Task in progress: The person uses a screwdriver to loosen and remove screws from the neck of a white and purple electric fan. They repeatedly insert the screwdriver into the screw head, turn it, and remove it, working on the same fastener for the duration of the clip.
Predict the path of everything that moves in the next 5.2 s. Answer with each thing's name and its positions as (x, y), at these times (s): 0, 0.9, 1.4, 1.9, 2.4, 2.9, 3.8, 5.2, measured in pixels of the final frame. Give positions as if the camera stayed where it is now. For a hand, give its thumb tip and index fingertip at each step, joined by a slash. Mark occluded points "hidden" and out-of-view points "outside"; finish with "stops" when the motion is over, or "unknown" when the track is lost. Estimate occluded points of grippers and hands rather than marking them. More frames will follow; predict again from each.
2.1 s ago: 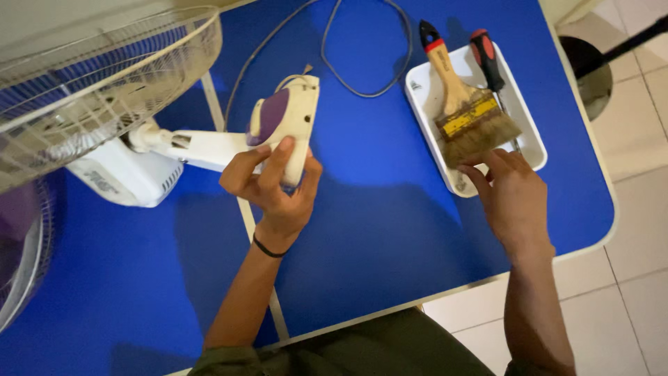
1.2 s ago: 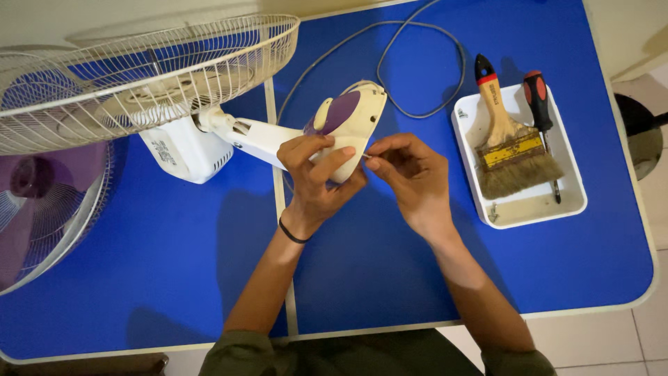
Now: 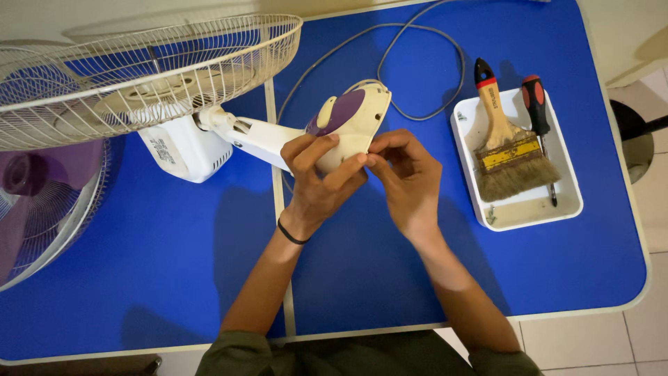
red and black screwdriver: (542, 138) (542, 138) (549, 134) (554, 111) (492, 144) (477, 152) (462, 153) (464, 154)
white and purple electric fan: (209, 118) (232, 123) (231, 124) (227, 126) (212, 123) (198, 126) stops
left hand: (362, 158)/(364, 160) (374, 168)/(376, 166) (369, 160)/(377, 167) (365, 155)/(376, 157) (356, 149)/(368, 148) (357, 140)/(365, 142) (359, 134)/(362, 135) (363, 138)/(356, 134)
right hand: (366, 158)/(372, 148) (532, 109)/(540, 95) (533, 128)/(550, 118) (549, 118)/(579, 104) (528, 153)/(536, 135) (523, 157)/(529, 140) (510, 161)/(499, 147) (508, 156)/(536, 132)

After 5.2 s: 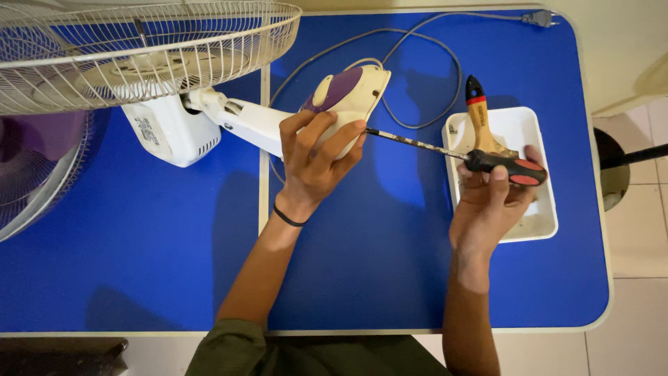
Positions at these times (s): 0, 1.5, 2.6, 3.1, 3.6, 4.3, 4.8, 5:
red and black screwdriver: (463, 157) (445, 171) (446, 169) (446, 172) (444, 177) (446, 179) (443, 182) (441, 182)
left hand: (366, 132)/(361, 126) (357, 133)/(353, 121) (355, 143)/(341, 120) (382, 195)/(385, 192) (431, 188)/(435, 144) (431, 176)/(440, 165) (447, 207)/(459, 174) (455, 206)/(465, 176)
right hand: (503, 165)/(530, 145) (506, 201)/(494, 186) (494, 194)/(492, 183) (484, 200)/(503, 186) (504, 203)/(490, 199) (501, 205)/(494, 206) (492, 210)/(496, 205) (484, 218)/(503, 201)

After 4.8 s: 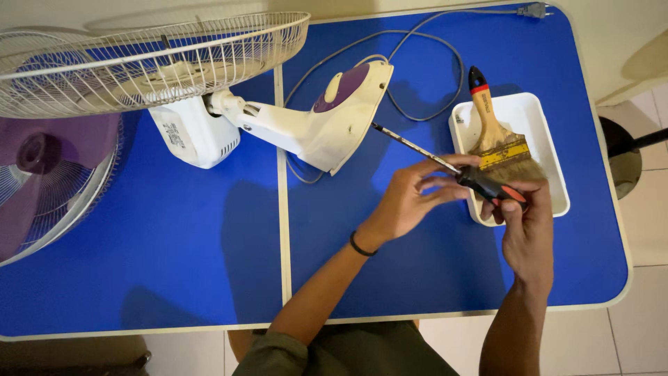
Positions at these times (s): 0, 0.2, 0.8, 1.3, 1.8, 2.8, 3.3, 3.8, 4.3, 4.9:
left hand: (462, 194)/(471, 162) (469, 192)/(476, 163) (471, 195)/(473, 173) (465, 192)/(471, 169) (464, 191)/(472, 163) (432, 203)/(430, 166) (358, 158)/(317, 119) (350, 157)/(324, 115) (349, 154)/(322, 116) (356, 152)/(323, 117)
right hand: (505, 194)/(508, 190) (498, 203)/(515, 186) (492, 209)/(519, 190) (510, 202)/(512, 187) (509, 200)/(508, 190) (478, 202)/(501, 182) (481, 193)/(489, 178) (472, 195)/(496, 178) (489, 183)/(511, 169) (486, 186)/(513, 174)

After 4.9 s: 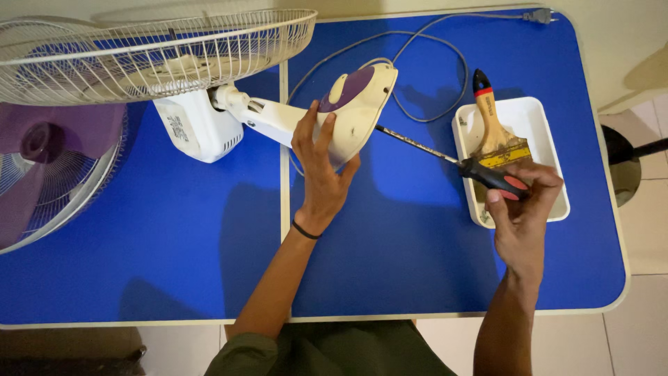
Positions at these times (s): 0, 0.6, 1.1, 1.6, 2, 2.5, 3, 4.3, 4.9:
left hand: (361, 150)/(330, 114) (362, 146)/(331, 115) (361, 147)/(333, 115) (361, 146)/(354, 122) stops
right hand: (491, 188)/(520, 178) (482, 190)/(503, 176) (486, 194)/(515, 178) (504, 180)/(509, 170) (504, 177)/(497, 175) (504, 183)/(500, 176) (496, 183)/(502, 176) stops

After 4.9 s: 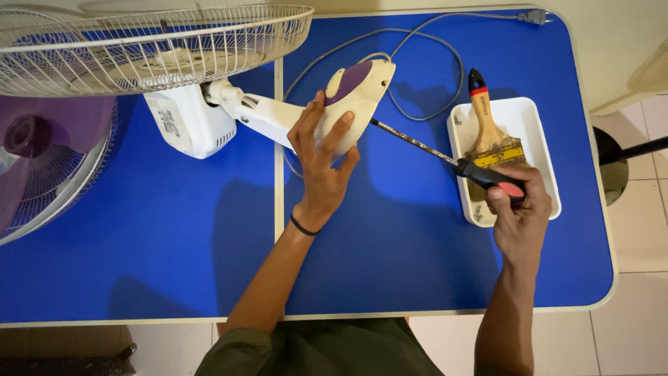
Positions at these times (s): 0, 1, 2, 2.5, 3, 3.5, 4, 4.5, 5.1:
red and black screwdriver: (452, 163) (532, 200) (561, 255) (565, 257) (546, 242) (507, 213) (452, 197) (401, 173) (393, 170)
small metal screw: hidden hidden hidden hidden (496, 211) (468, 203) (411, 195) (359, 166) hidden
left hand: (359, 143)/(350, 116) (368, 151)/(355, 129) (490, 220)/(493, 211) (488, 218)/(497, 207) (493, 222)/(496, 207) (464, 206)/(466, 198) (409, 201)/(405, 190) (345, 173)/(317, 145) (340, 166)/(320, 143)
right hand: (490, 181)/(498, 174) (629, 218)/(604, 187) (504, 222)/(514, 221) (508, 222)/(518, 220) (500, 216)/(513, 216) (474, 206)/(478, 202) (416, 201)/(423, 192) (365, 175)/(374, 164) (357, 165)/(361, 152)

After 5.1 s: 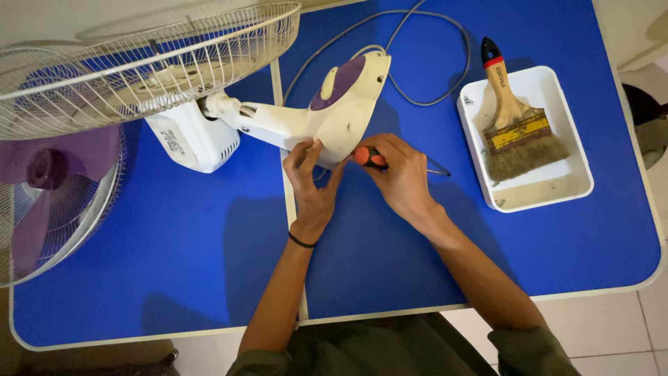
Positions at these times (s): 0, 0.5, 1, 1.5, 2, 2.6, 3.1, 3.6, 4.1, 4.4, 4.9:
red and black screwdriver: (397, 164) (397, 164) (392, 165) (391, 165) (394, 169) (392, 167) (475, 154) (481, 165) (441, 175) (419, 198) (414, 194)
left hand: (343, 163)/(318, 143) (344, 164)/(318, 142) (344, 163)/(319, 143) (344, 165)/(318, 144) (345, 165)/(319, 144) (345, 164)/(319, 143) (346, 170)/(321, 155) (397, 201)/(388, 188) (363, 175)/(374, 167) (358, 172)/(371, 166) (356, 162)/(364, 151)
right hand: (359, 162)/(361, 148) (360, 161)/(363, 148) (355, 162)/(361, 148) (357, 162)/(361, 148) (355, 166)/(357, 150) (359, 165)/(362, 151) (512, 132)/(506, 117) (567, 141)/(557, 138) (493, 169)/(494, 164) (446, 218)/(446, 202) (434, 211)/(434, 196)

